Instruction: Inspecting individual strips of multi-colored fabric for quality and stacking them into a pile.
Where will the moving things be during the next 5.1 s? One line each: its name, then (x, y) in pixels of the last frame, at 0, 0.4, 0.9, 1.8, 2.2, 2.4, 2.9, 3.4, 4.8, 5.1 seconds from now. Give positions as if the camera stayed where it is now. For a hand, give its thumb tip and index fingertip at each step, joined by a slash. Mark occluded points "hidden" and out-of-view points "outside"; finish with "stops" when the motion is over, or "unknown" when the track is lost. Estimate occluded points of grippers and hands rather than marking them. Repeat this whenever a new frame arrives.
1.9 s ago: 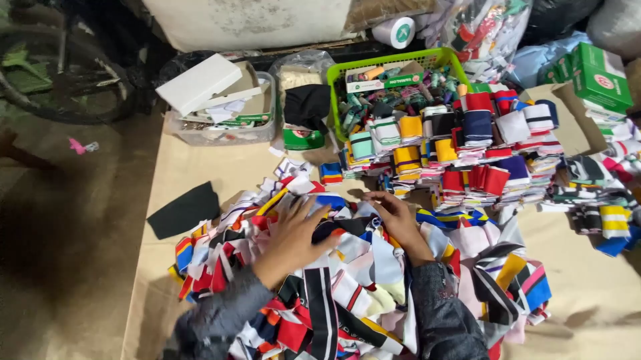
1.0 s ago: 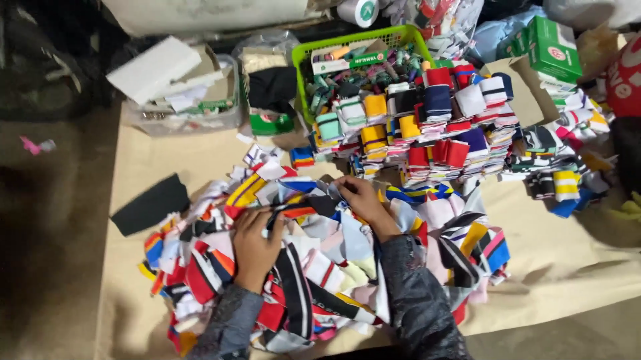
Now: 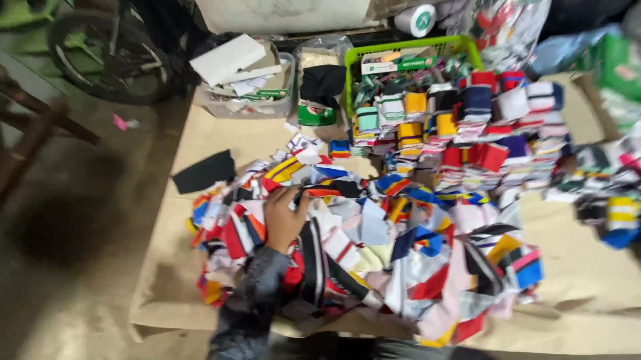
white fabric strip with purple stripe: hidden hidden hidden (304, 161) (342, 216) (335, 216) (338, 221) (342, 231) (330, 281) (354, 301)
blue fabric strip with orange and yellow stripes: (393, 186) (393, 186) (393, 186) (407, 202) (417, 217) (414, 222) (423, 272) stops
left hand: (308, 191)/(302, 198) (306, 191)/(302, 200) (305, 194)/(299, 201) (314, 166)/(303, 171) (354, 224)/(339, 225) (327, 199)/(337, 211) (338, 211)/(338, 205) (351, 253)/(350, 249) (295, 224)/(289, 249) (355, 323)/(362, 291)
right hand: (566, 331)/(514, 275) (452, 297)/(435, 291) (416, 220)/(408, 198) (397, 216)/(404, 193) (394, 218)/(391, 209) (393, 239)/(395, 220) (363, 244)/(363, 236) (368, 263)/(369, 225) (369, 343)/(373, 352) (369, 323)/(364, 324)

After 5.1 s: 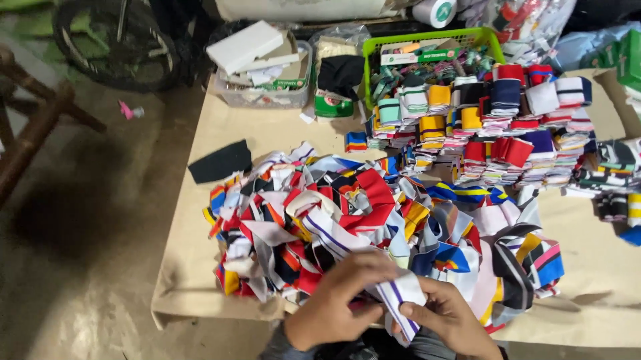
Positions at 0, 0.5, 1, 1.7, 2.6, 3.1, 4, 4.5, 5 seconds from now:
white fabric strip with purple stripe: (386, 285) (394, 301) (423, 311) (380, 256) (351, 224) (354, 226) (379, 213) (364, 208) (375, 219)
left hand: (388, 305)/(397, 274) (361, 270)/(360, 287) (412, 319)/(410, 295) (372, 256)/(386, 231) (305, 233)/(288, 209) (425, 339)/(433, 336) (366, 200)/(372, 192) (356, 209)/(357, 198) (366, 205)/(368, 203)
right hand: (399, 306)/(392, 307) (429, 327)/(420, 314) (453, 334)/(459, 287) (392, 283)/(404, 236) (392, 229)/(389, 210) (431, 266)/(431, 249) (457, 254)/(443, 264) (363, 223)/(367, 227) (414, 239)/(407, 221)

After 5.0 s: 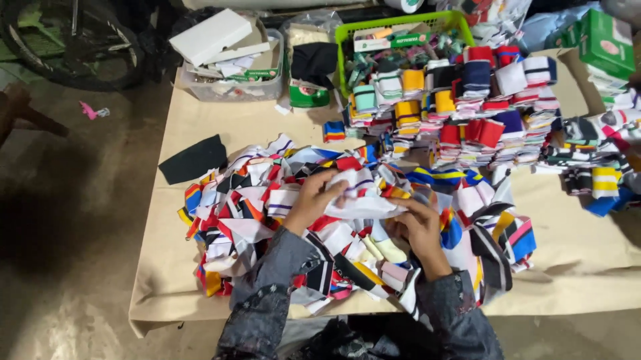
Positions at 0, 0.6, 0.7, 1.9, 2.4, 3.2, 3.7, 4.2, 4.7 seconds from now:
white fabric strip with purple stripe: (359, 198) (360, 206) (349, 204) (350, 203) (350, 203) (347, 202) (342, 203) (336, 201) (342, 205)
left hand: (348, 184)/(350, 182) (353, 216)/(370, 203) (360, 234)/(375, 222) (387, 199)/(389, 192) (389, 198)/(387, 190) (388, 193)/(386, 189) (388, 195)/(385, 189) (379, 193)/(376, 189) (386, 194)/(382, 190)
right hand: (397, 216)/(389, 199) (394, 195)/(389, 188) (394, 194)/(390, 184) (397, 194)/(394, 189) (391, 194)/(393, 190) (391, 190)/(392, 189) (393, 191)/(392, 191) (386, 190)/(386, 190) (388, 189)/(387, 190)

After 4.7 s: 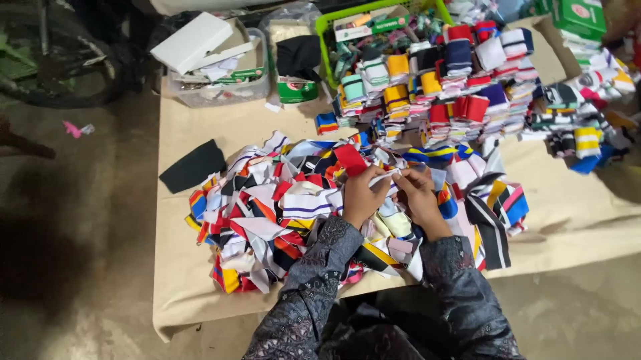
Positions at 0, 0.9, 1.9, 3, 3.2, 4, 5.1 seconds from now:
white fabric strip with purple stripe: (349, 196) (414, 212) (398, 206) (369, 206) (330, 215) (330, 215) (369, 195)
left hand: (392, 179)/(388, 176) (342, 244)/(345, 235) (319, 225)/(319, 222) (293, 214)/(289, 211) (295, 216)/(289, 212) (304, 222)/(299, 219) (332, 198)/(337, 191)
right hand: (393, 174)/(392, 175) (505, 178)/(501, 177) (484, 177)/(480, 170) (445, 180)/(449, 184) (357, 203)/(360, 194) (360, 214)/(353, 201) (411, 193)/(405, 186)

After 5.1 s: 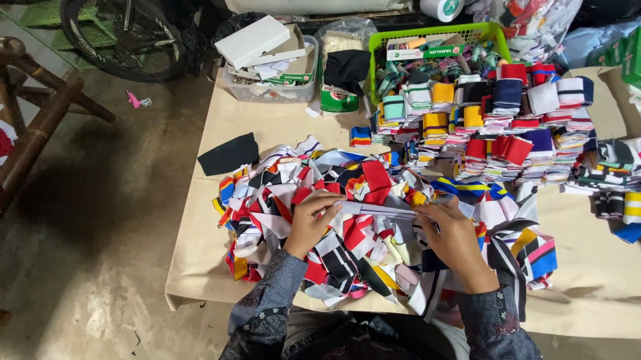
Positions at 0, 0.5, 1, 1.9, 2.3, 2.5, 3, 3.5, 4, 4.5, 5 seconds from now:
white fabric strip with purple stripe: (377, 210) (399, 212) (372, 213) (376, 207) (381, 217) (378, 212) (379, 215) (383, 214) (376, 205) (375, 207) (381, 211)
left hand: (341, 205)/(346, 200) (350, 206)/(351, 202) (354, 211)/(351, 207) (357, 215)/(354, 210) (369, 218)/(378, 211) (359, 214)/(370, 203) (372, 224)/(385, 204) (374, 223)/(384, 208) (370, 212)/(362, 203) (364, 213)/(364, 199) (374, 218)/(372, 200)
right hand: (418, 216)/(414, 208) (436, 212)/(442, 208) (389, 211)/(393, 205) (360, 220)/(355, 214) (395, 215)/(386, 210) (397, 210)/(389, 209) (396, 210)/(387, 207) (402, 210)/(393, 206) (377, 217)/(384, 210) (372, 221)/(377, 213) (384, 227)/(378, 217)

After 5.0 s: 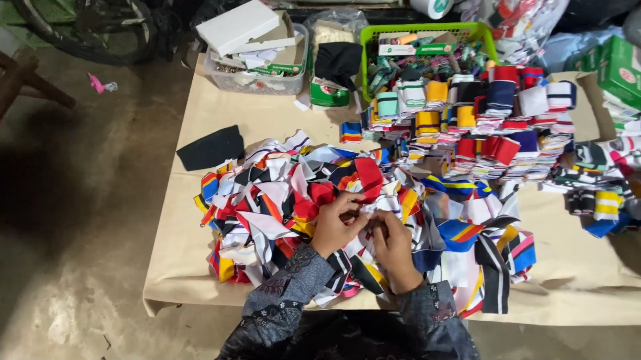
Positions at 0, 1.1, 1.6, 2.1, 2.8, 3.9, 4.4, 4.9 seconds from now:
left hand: (368, 216)/(366, 199) (373, 222)/(391, 209) (380, 226)/(389, 216) (377, 224)/(380, 214) (362, 204)/(363, 199) (371, 204)/(373, 203) (380, 208)/(376, 205) (380, 213)/(374, 211)
right hand: (376, 226)/(371, 216) (388, 217)/(388, 212) (399, 213)/(389, 210) (396, 204)/(394, 198) (387, 213)/(377, 211) (376, 218)/(373, 208) (385, 214)/(377, 206) (384, 221)/(376, 211)

